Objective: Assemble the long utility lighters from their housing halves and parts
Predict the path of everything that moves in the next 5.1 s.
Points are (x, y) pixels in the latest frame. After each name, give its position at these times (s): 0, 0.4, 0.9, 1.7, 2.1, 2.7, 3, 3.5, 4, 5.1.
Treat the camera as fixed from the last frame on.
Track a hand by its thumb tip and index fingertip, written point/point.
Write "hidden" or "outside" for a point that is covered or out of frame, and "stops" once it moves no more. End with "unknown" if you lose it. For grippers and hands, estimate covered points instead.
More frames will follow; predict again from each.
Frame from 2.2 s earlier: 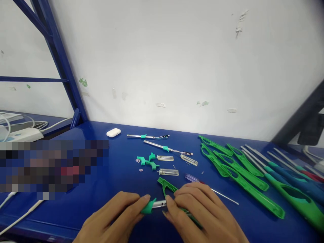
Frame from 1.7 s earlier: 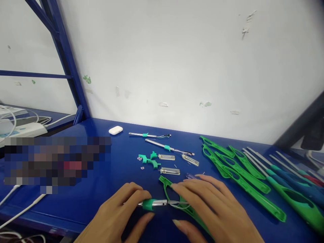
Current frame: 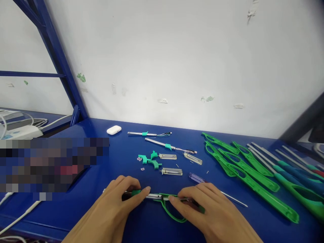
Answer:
metal lighter nozzle tube with teal collar and wires: (150, 196) (150, 197) (149, 197) (149, 197) (151, 197) (153, 198) (153, 199) (153, 199) (152, 200) (116, 202)
green lighter housing half: (181, 205) (180, 205) (180, 205) (179, 207) (184, 201) (175, 207) (175, 208) (183, 209) (194, 210) (193, 214)
left hand: (128, 197)/(155, 188) (123, 198)/(156, 188) (125, 197)/(155, 190) (124, 197)/(154, 190) (123, 200)/(153, 191) (127, 202)/(156, 193) (127, 201)/(157, 194) (128, 203)/(155, 194) (132, 205)/(157, 194) (153, 202)/(171, 207)
right hand: (186, 204)/(172, 203) (186, 204)/(165, 199) (188, 205)/(166, 200) (188, 207)/(167, 206) (175, 201)/(164, 198) (179, 196)/(168, 199) (183, 197)/(170, 201) (176, 208)/(169, 192) (199, 215)/(191, 199) (208, 214)/(202, 220)

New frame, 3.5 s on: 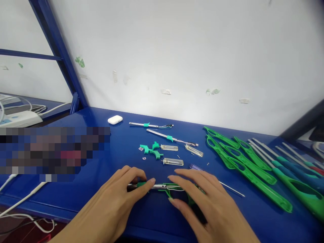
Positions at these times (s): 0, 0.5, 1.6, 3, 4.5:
metal lighter nozzle tube with teal collar and wires: (154, 186) (153, 187) (118, 188) (119, 187) (130, 188)
green lighter housing half: (185, 196) (194, 198) (192, 201) (189, 202) (193, 204)
teal plastic trigger: (157, 155) (157, 155) (157, 155) (157, 155) (183, 205)
left hand: (129, 189)/(156, 182) (134, 191)/(159, 181) (155, 189)/(171, 194) (151, 192)/(170, 193) (163, 195)/(177, 201)
right hand: (178, 195)/(170, 181) (200, 202)/(191, 188) (208, 201)/(202, 207) (206, 208)/(194, 208) (204, 209)/(195, 209)

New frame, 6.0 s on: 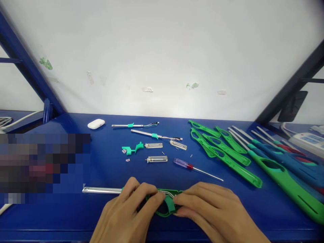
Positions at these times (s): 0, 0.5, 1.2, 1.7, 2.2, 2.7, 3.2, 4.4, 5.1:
metal lighter nozzle tube with teal collar and wires: (117, 191) (113, 191) (114, 191) (114, 189) (113, 190) (111, 194) (112, 195) (115, 193) (117, 190)
left hand: (142, 202)/(163, 196) (142, 194)/(164, 192) (141, 194)/(165, 192) (139, 196)/(165, 191) (140, 196)/(164, 191) (141, 196)/(163, 192) (139, 199)/(164, 193) (146, 203)/(165, 193) (147, 199)/(165, 198)
right hand: (186, 216)/(177, 210) (182, 214)/(171, 206) (183, 208)/(173, 203) (180, 209)/(170, 206) (183, 203)/(173, 197) (188, 191)/(174, 195) (182, 184)/(175, 187) (185, 201)/(183, 208) (180, 205)/(186, 214)

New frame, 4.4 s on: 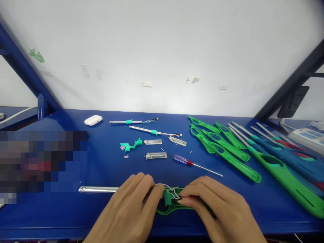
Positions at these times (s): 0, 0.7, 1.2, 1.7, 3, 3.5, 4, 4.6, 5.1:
metal lighter nozzle tube with teal collar and wires: (112, 190) (115, 187) (116, 188) (115, 192) (122, 191) (127, 195) (121, 193) (124, 195) (124, 195)
right hand: (184, 197)/(183, 203) (179, 201)/(185, 210) (182, 205)/(183, 218) (188, 205)/(181, 207) (175, 210)/(165, 194) (173, 212)/(164, 193) (199, 130)/(190, 120) (194, 126)/(191, 119) (176, 144)/(170, 137)

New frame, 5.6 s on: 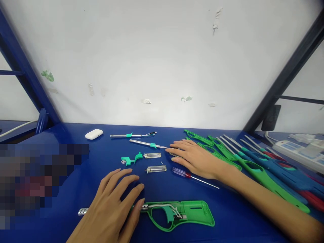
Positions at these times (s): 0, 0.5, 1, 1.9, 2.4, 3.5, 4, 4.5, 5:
clear plastic gas tank: (174, 154) (177, 154) (176, 152) (169, 166) (169, 171) (167, 176) (168, 175) (169, 177) (167, 182)
small gray valve lever: (128, 171) (128, 171) (128, 171) (142, 170) (152, 169) (158, 176) (159, 177) (159, 179) (160, 184)
left hand: (141, 199)/(147, 187) (141, 198)/(148, 186) (123, 172)/(127, 165) (131, 174)/(129, 166) (150, 161)/(155, 164) (160, 171)/(156, 183) (163, 174)/(156, 189) (164, 175)/(155, 189) (163, 176)/(154, 197)
right hand: (173, 159)/(166, 151) (181, 151)/(182, 147) (179, 152)/(181, 153) (174, 164)/(169, 162) (174, 174)/(168, 169) (174, 178)/(167, 173) (174, 176)/(170, 174) (174, 177)/(171, 176) (176, 179)/(168, 178)

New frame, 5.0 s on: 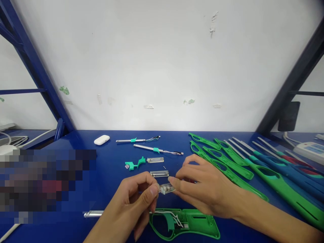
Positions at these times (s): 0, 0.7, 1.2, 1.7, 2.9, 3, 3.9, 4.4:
metal lighter nozzle tube with teal collar and wires: (99, 214) (99, 214) (137, 213) (109, 213) (87, 218) (89, 217) (101, 209) (108, 205)
green lighter housing half: (184, 222) (184, 222) (184, 222) (186, 223) (191, 221) (190, 221) (191, 221) (186, 219)
clear plastic gas tank: (168, 188) (166, 200) (185, 172) (200, 201) (197, 202) stops
small gray valve lever: (160, 190) (160, 201) (173, 173) (191, 197) (186, 197) (186, 197) (186, 198) (187, 200)
left hand: (162, 181)/(154, 203) (170, 194)/(153, 215) (158, 192)/(166, 198) (186, 212)/(185, 191) (162, 214)/(168, 221) (162, 211)/(166, 224) (158, 212)/(167, 221) (164, 202)/(172, 212)
right hand: (176, 185)/(168, 184) (183, 196)/(170, 204) (189, 178)/(181, 175) (210, 211)/(197, 198) (210, 214)/(194, 198) (209, 215)/(193, 198) (209, 214)/(194, 198) (211, 216)/(194, 195)

